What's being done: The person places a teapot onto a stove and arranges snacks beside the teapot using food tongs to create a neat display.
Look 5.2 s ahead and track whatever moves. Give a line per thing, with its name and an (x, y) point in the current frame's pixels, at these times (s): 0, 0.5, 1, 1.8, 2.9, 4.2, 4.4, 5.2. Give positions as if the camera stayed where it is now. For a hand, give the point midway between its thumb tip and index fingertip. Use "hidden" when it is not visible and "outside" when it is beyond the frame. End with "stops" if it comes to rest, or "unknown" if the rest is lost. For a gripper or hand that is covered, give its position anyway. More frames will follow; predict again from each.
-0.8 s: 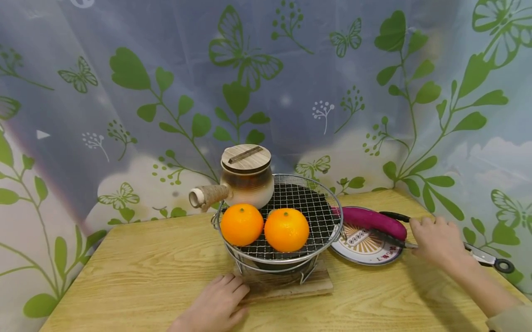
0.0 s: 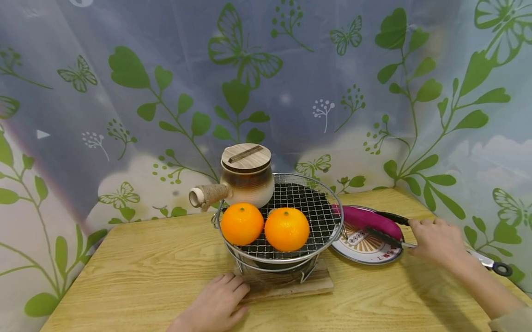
metal tongs with black tips: (411, 245) (412, 240) (416, 232) (420, 220) (403, 206) (373, 210) (370, 210) (364, 216)
long purple sweet potato: (369, 219) (368, 212) (367, 199) (368, 184) (343, 173) (323, 179) (321, 179) (318, 182)
right hand: (401, 234) (405, 229) (408, 220) (412, 207) (394, 194) (375, 203) (372, 202) (366, 210)

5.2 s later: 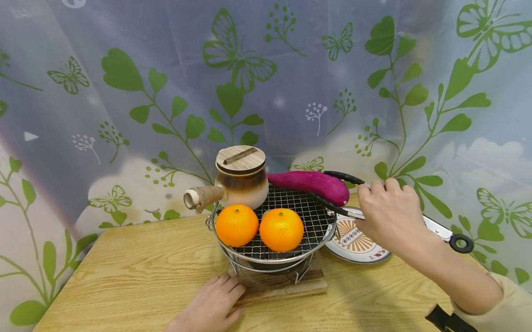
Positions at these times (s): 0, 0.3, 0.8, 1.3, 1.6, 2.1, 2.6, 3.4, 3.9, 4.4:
metal tongs with black tips: (357, 216) (357, 217) (355, 222) (355, 229) (353, 231) (363, 233) (379, 231) (395, 229) (394, 232) (399, 229)
right hand: (358, 210) (359, 213) (358, 216) (358, 221) (356, 221) (363, 220) (377, 218) (391, 217) (390, 219) (396, 219)

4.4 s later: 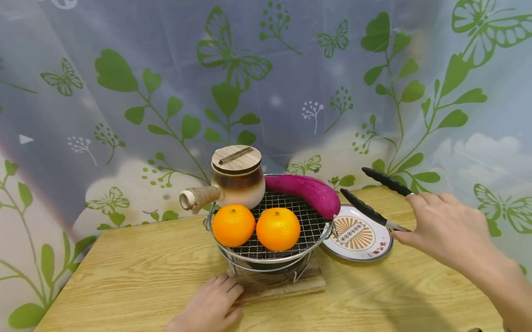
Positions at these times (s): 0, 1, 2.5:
metal tongs with black tips: (396, 227) (405, 237) hidden
right hand: (393, 217) (403, 235) unknown

